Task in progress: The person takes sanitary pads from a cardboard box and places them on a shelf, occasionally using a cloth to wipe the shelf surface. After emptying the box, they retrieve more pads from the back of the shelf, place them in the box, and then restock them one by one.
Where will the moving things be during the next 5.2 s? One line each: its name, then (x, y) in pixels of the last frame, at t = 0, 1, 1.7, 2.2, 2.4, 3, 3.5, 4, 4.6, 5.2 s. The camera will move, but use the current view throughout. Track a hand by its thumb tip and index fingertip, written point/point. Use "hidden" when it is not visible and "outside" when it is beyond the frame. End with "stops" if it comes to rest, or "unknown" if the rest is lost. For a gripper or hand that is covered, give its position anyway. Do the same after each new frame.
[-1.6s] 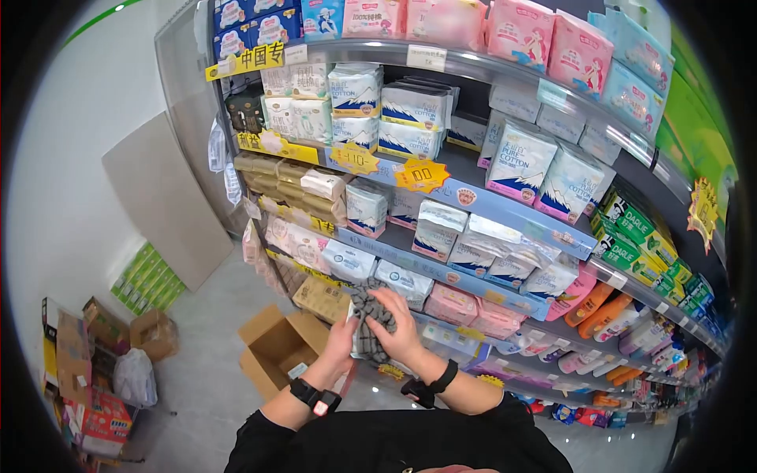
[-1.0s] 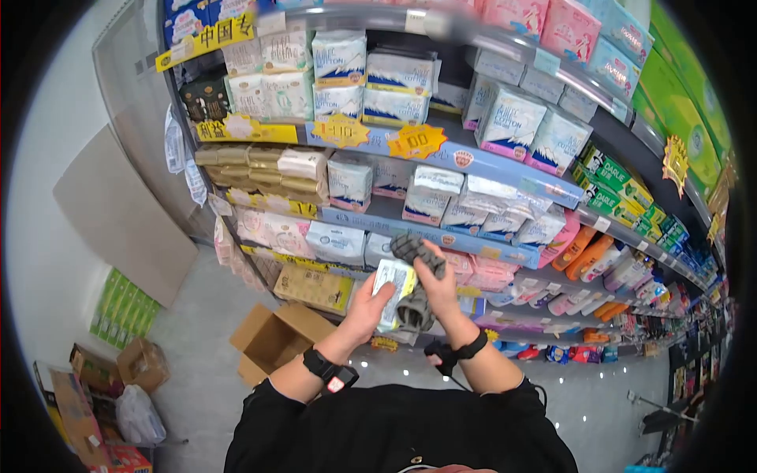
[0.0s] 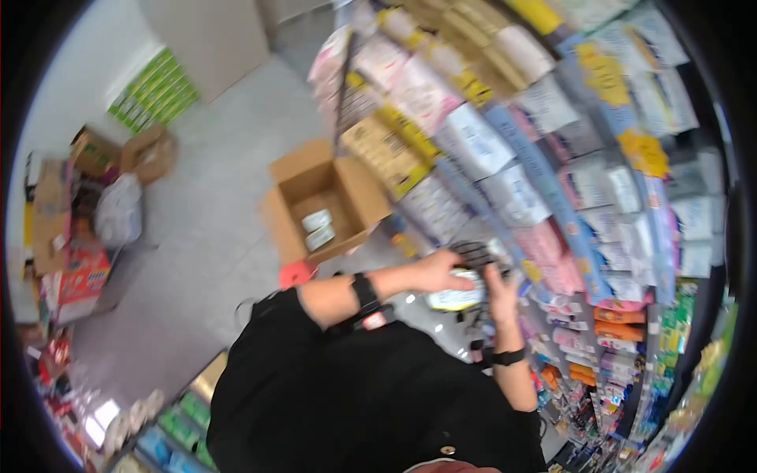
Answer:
gray checked cloth: (475, 260) (500, 300) (488, 302) (535, 279) (527, 284) (522, 342) (564, 340) (566, 322) (553, 327) (556, 323)
white and yellow sanitary pad pack: (455, 292) (539, 255) (535, 260) (535, 260) (528, 266) (528, 317) (553, 331) (548, 327) (536, 330) (538, 327)
left hand: (471, 288)/(469, 273) (541, 268)/(549, 217) (544, 246)/(543, 221) (532, 270)/(539, 215) (528, 275)/(538, 221) (673, 225)/(688, 221) (674, 141)/(669, 129) (666, 138)/(662, 125) (662, 147)/(663, 134) (676, 140)/(679, 125)
right hand: (486, 265)/(483, 257) (547, 265)/(519, 249) (543, 260)/(514, 253) (546, 264)/(562, 249) (535, 267)/(552, 250) (541, 316)/(540, 305) (562, 331)/(563, 318) (556, 330)/(558, 320) (543, 335)/(545, 326) (546, 331)/(546, 324)

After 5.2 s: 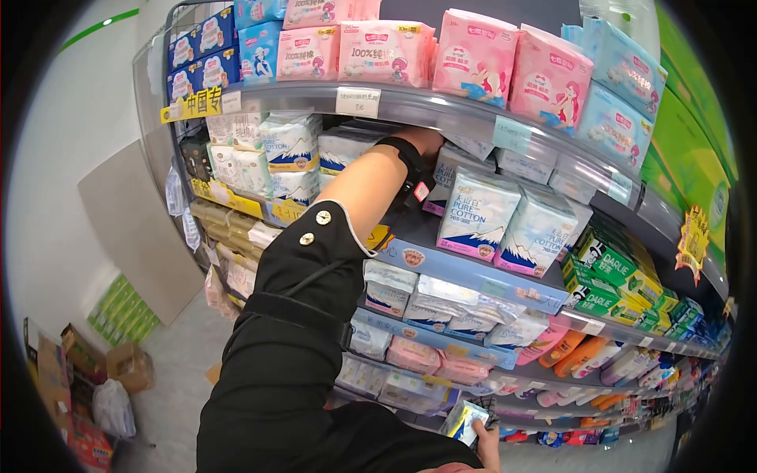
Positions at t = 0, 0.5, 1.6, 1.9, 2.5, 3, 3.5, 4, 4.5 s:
gray checked cloth: (486, 408) (487, 404) (481, 389) (479, 384) (453, 384) (359, 354) (295, 378) (288, 345) (287, 357)
white and yellow sanitary pad pack: (466, 422) (467, 417) (461, 405) (459, 405) (436, 403) (329, 367) (274, 328) (300, 360) (281, 329)
left hand: (431, 165)/(433, 146) (431, 156)/(434, 133) (407, 183)/(403, 122) (378, 174)/(370, 133) (401, 381)/(405, 361) (321, 365)/(332, 354) (253, 322)/(279, 317) (291, 338)/(310, 339) (275, 333)/(295, 334)
right hand: (476, 422)/(477, 414) (476, 416)/(478, 408) (472, 400)/(474, 389) (470, 400)/(471, 388) (444, 396)/(438, 379) (344, 348)/(352, 324) (314, 397)/(296, 377) (290, 356)/(288, 332) (300, 380)/(285, 359)

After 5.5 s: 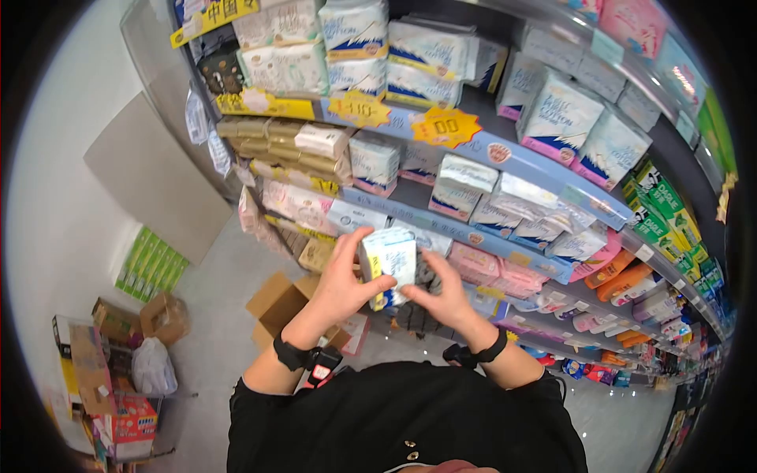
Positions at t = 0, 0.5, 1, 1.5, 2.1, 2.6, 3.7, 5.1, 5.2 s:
gray checked cloth: (420, 296) (453, 308) (498, 324) (499, 316) (503, 316) hidden (506, 315) (437, 386) (435, 392)
white and yellow sanitary pad pack: (390, 265) (454, 145) (512, 70) (489, 82) (489, 85) (486, 81) (476, 75) stops
left hand: (390, 280)/(370, 231) (449, 184)/(445, 95) (508, 78)/(520, 34) (480, 76)/(508, 41) (492, 62)/(492, 52) (483, 76)/(490, 47) (461, 64)/(471, 27) (306, 329)/(300, 331) (310, 330)/(301, 330)
right hand: (405, 290)/(421, 250) (448, 306)/(457, 276) (499, 321)/(504, 299) (500, 315)/(503, 295) (504, 315)/(507, 294) unknown

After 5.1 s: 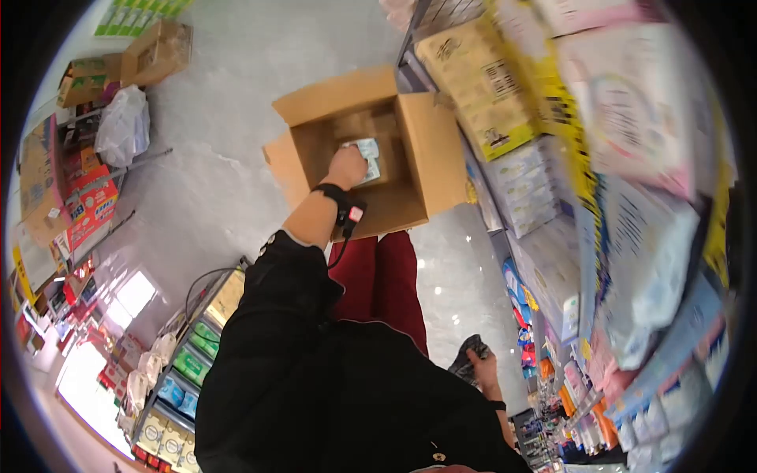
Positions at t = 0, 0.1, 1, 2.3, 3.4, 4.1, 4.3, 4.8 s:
gray checked cloth: (468, 358) (460, 355) (463, 310) outside (538, 460) (525, 466) (505, 464) (552, 457)
white and yellow sanitary pad pack: (364, 149) (364, 149) (360, 161) (503, 445) outside outside outside outside
left hand: (365, 162)/(353, 154) (367, 153)/(351, 142) (361, 154)/(364, 154) (554, 432)/(567, 414) outside outside outside outside/(583, 455)
right hand: (469, 351)/(473, 346) (460, 345)/(464, 342) (471, 299)/(475, 289) (515, 471)/outside (560, 465)/(572, 448) (561, 466)/(559, 458) (556, 457)/(553, 456) (556, 462)/(576, 448)

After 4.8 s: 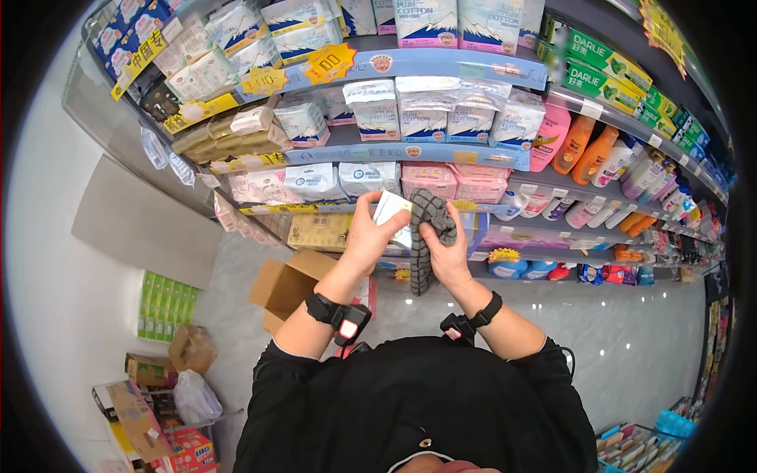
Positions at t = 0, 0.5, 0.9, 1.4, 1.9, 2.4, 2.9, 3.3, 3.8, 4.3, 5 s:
gray checked cloth: (429, 231) (446, 243) (424, 237) (447, 238) (436, 284) (426, 232) (432, 238) (486, 248) (520, 222) (499, 221) (490, 223)
white and yellow sanitary pad pack: (394, 216) (421, 227) (406, 263) (416, 239) (418, 232) (395, 229) (344, 181) (335, 1) (369, 10) (372, 14) (365, 15)
left hand: (407, 216)/(384, 199) (408, 215)/(401, 202) (407, 221)/(425, 220) (424, 238)/(420, 214) (405, 220)/(399, 192) (384, 238)/(362, 202) (340, 207)/(313, 148) (330, 25)/outside (353, 21)/outside (367, 17)/outside (358, 29)/(371, 4)
right hand: (423, 224)/(440, 202) (459, 205)/(430, 211) (417, 258)/(437, 214) (446, 241)/(452, 209) (446, 219)/(414, 227) (405, 235)/(405, 216) (435, 237)/(435, 221) (489, 244)/(491, 229) (522, 217)/(522, 204) (499, 216)/(501, 205) (492, 219)/(493, 208)

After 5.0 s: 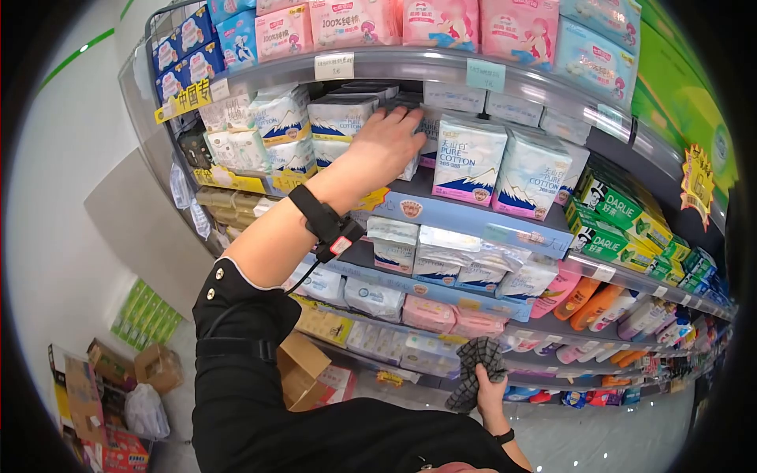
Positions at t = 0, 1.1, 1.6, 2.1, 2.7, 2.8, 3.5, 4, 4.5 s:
white and yellow sanitary pad pack: (408, 148) (416, 149) (419, 155) (426, 147) (419, 160) stops
left hand: (398, 161)/(418, 137) (398, 149)/(410, 126) (407, 154)/(424, 127) (406, 165)/(416, 118) (393, 151)/(411, 131) (398, 155)/(420, 134) (391, 160)/(427, 147) (414, 174)/(432, 163) (408, 173)/(425, 154)

